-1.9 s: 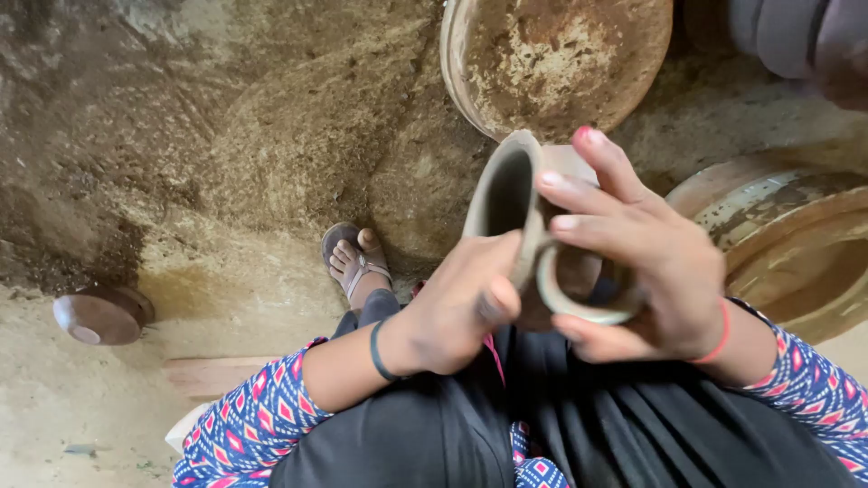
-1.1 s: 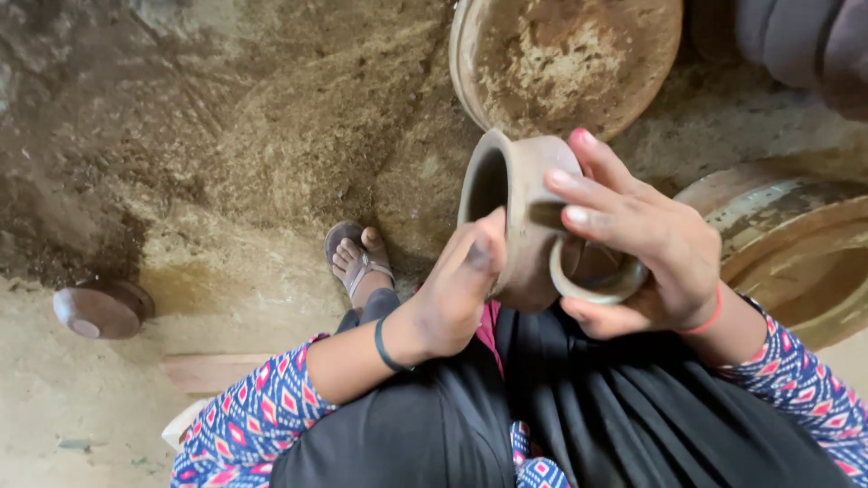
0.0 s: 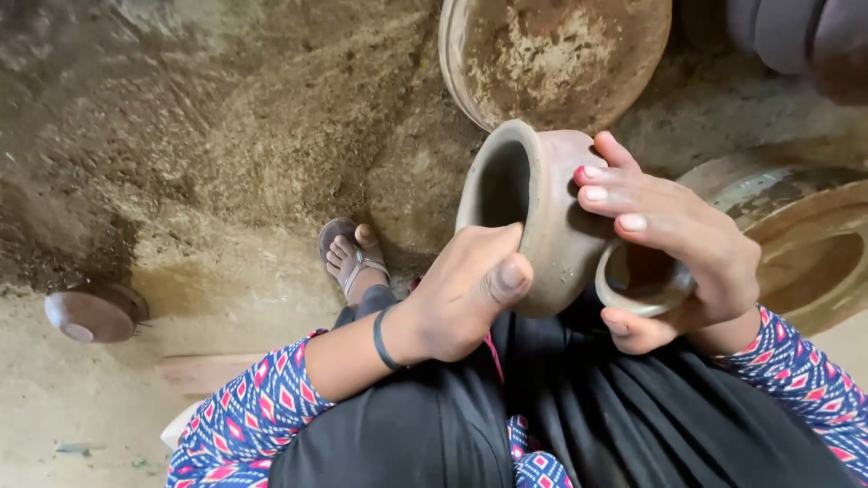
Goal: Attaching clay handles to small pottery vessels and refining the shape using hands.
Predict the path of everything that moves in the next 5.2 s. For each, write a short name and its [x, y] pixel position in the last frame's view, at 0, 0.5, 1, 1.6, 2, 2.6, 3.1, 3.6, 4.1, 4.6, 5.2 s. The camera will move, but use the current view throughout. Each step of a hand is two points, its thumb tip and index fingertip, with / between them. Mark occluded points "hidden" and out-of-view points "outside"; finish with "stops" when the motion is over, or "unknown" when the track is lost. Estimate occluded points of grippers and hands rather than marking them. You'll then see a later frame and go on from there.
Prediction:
small grey clay pot: [534, 217] [513, 210] [519, 223] [526, 228] [528, 225] [557, 265] [536, 207] [520, 195] [534, 238] [531, 234] [510, 221]
ring-shaped scraping tool: [644, 275] [574, 280] [608, 265] [593, 302] [582, 302] [579, 157] [593, 300] [553, 279] [623, 277] [620, 240] [583, 285]
left hand: [518, 265]/[524, 272] [528, 291]/[540, 270] [495, 243]/[530, 267] [510, 289]/[499, 300] [534, 279]/[502, 315] [551, 368]/[509, 343] [520, 311]/[573, 245] [494, 239]/[503, 269] [513, 272]/[532, 277] [523, 255]/[557, 249] [477, 244]/[536, 235]
right hand: [612, 316]/[628, 217] [540, 320]/[574, 229] [565, 306]/[567, 206] [572, 358]/[588, 228] [536, 337]/[568, 231] [615, 148]/[551, 147] [547, 315]/[588, 234] [512, 303]/[546, 227] [601, 291]/[576, 213] [619, 258]/[609, 147] [542, 306]/[551, 220]

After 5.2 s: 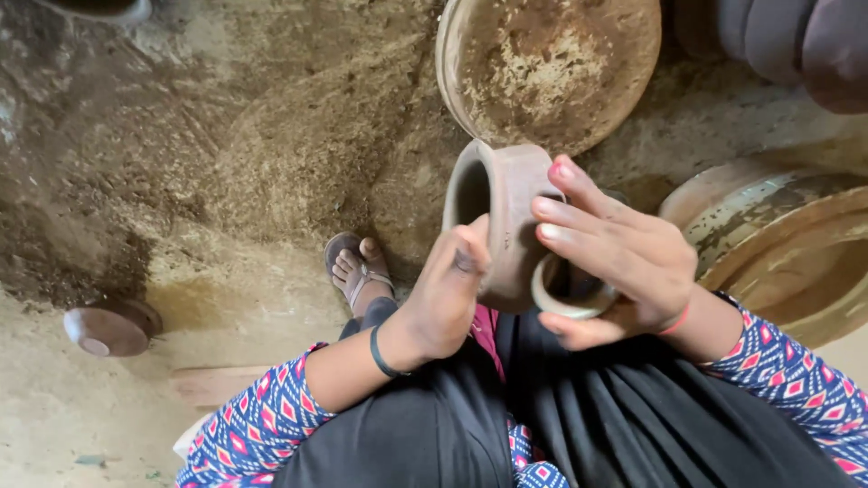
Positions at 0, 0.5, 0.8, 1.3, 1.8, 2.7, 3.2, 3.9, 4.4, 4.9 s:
small grey clay pot: [502, 224] [512, 236] [518, 236] [512, 228] [540, 254] [515, 213] [536, 244] [502, 211] [500, 230] [412, 144]
ring-shaped scraping tool: [575, 285] [615, 268] [630, 250] [622, 268] [631, 215] [566, 285] [622, 246] [542, 295] [547, 194] [585, 92]
left hand: [467, 247]/[529, 237] [567, 352]/[554, 297] [562, 337]/[546, 291] [561, 324]/[558, 273] [533, 327]/[556, 282] [485, 248]/[556, 210] [544, 313]/[548, 294] [463, 241]/[542, 214] [471, 221]/[523, 234] [440, 161]/[429, 129]
right hand: [536, 306]/[541, 222] [596, 296]/[577, 187] [598, 288]/[586, 185] [592, 295]/[572, 206] [649, 273]/[565, 187] [532, 305]/[550, 226] [608, 245]/[585, 189] [506, 322]/[528, 236] [507, 216]/[531, 141] [465, 224]/[430, 169]

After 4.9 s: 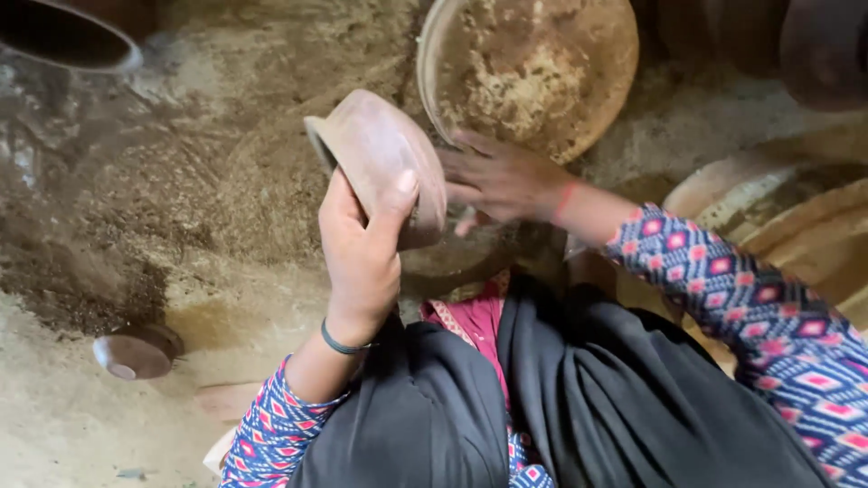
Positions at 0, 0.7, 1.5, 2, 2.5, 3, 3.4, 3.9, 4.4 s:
small grey clay pot: [380, 165] [394, 153] [503, 178] [536, 178] [543, 194] [533, 184] [525, 176] [527, 192] [542, 162]
ring-shaped scraping tool: [548, 98] outside [651, 143] [613, 147] [490, 174] [580, 103] [596, 143] [473, 180] [614, 90]
round brown worn work stand: [529, 65] [505, 85] [541, 132] stops
left hand: [405, 180]/[397, 149] [439, 180]/[426, 172] [530, 238]/[523, 236] [577, 223]/[578, 197] [572, 238]/[581, 190] [530, 241]/[543, 201] [552, 228]/[556, 203] [544, 240]/[545, 227] [577, 247]/[575, 164]
right hand: [456, 232]/[416, 183] [556, 15]/outside [651, 160]/[651, 109] [658, 152]/[607, 105] [516, 146]/[471, 155] [608, 83]/[533, 91] [619, 145]/[570, 111] [487, 179]/[456, 186] [640, 98]/[568, 77]

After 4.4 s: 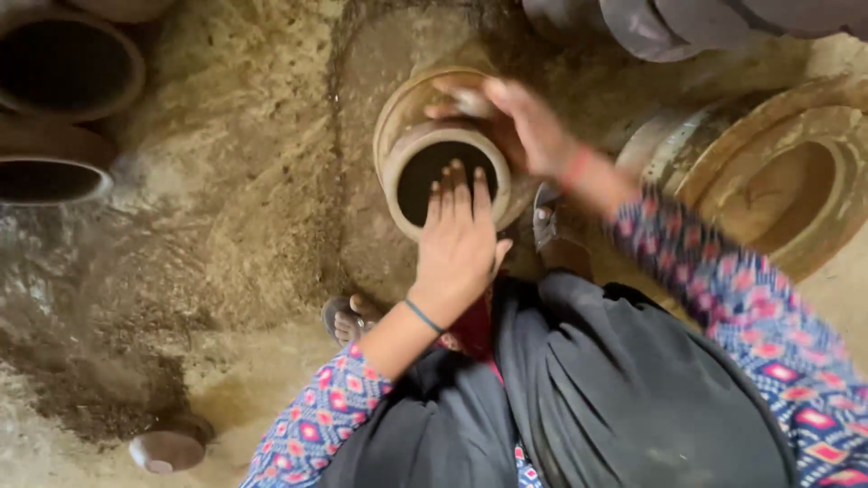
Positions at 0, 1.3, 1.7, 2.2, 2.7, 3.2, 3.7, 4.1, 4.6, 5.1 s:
small grey clay pot: [448, 176] [456, 171] [441, 174] [447, 187] [452, 171] [449, 165] [465, 158] [462, 137] [445, 142] [453, 148]
ring-shaped scraping tool: [469, 102] [534, 186] [458, 108] [401, 168] [526, 142] [469, 105] [454, 105] [550, 193] [488, 102] [430, 106]
left hand: [506, 242]/[476, 170] [473, 222]/[486, 195] [415, 163]/[404, 131] [441, 197]/[347, 114] [418, 188]/[362, 119] [421, 188]/[367, 158] [432, 158]/[401, 116] [425, 162]/[393, 132] [479, 194]/[476, 186] [480, 196]/[473, 193]
right hand: [486, 103]/[435, 102] [524, 210]/[526, 158] [446, 125]/[453, 80] [416, 201]/[370, 160] [516, 173]/[518, 118] [467, 114]/[471, 63] [465, 153]/[433, 97] [550, 201]/[564, 163] [472, 136]/[477, 65] [438, 141]/[396, 82]

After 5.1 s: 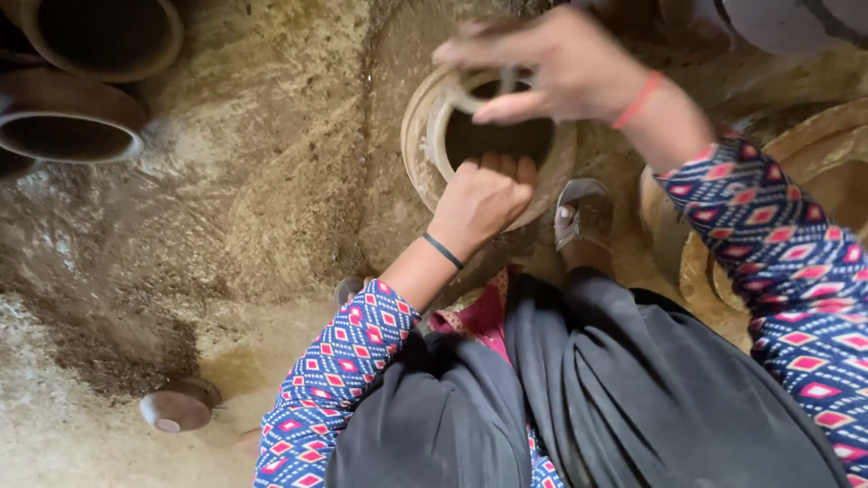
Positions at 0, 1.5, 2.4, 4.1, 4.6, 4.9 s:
small grey clay pot: [494, 133] [336, 190] [416, 448] outside hidden hidden
ring-shaped scraping tool: [481, 84] hidden hidden hidden hidden [656, 254]
left hand: [517, 185]/[510, 181] [328, 204]/[333, 194] [449, 441]/[367, 415] outside unknown
right hand: [486, 121]/[448, 56] [826, 244]/[763, 212] [663, 428]/[659, 402] unknown

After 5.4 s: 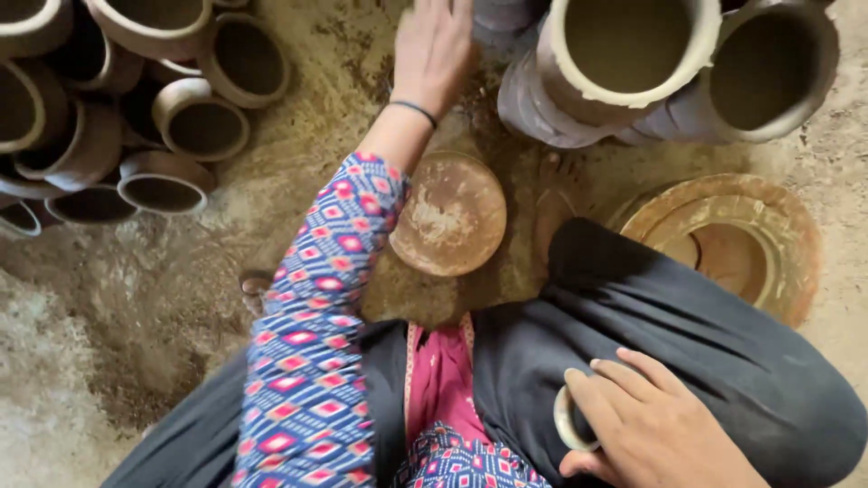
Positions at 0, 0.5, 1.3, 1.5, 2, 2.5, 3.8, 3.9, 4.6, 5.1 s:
ring-shaped scraping tool: [578, 418] [612, 428] [491, 359] [489, 359] [501, 424] [506, 411] [531, 435] [517, 405] [529, 463] [515, 411]
small pinkish clay pot: hidden hidden [485, 408] [447, 403] [445, 410] [465, 417] [485, 435] [488, 437] [466, 429] [483, 441]
right hand: [563, 464]/[575, 372] [602, 473]/[601, 389] [483, 373]/[482, 330] [490, 391]/[476, 338] [503, 443]/[483, 394] [504, 426]/[480, 377] [528, 452]/[501, 398] [517, 422]/[490, 375] [533, 476]/[509, 416] [514, 424]/[484, 376]

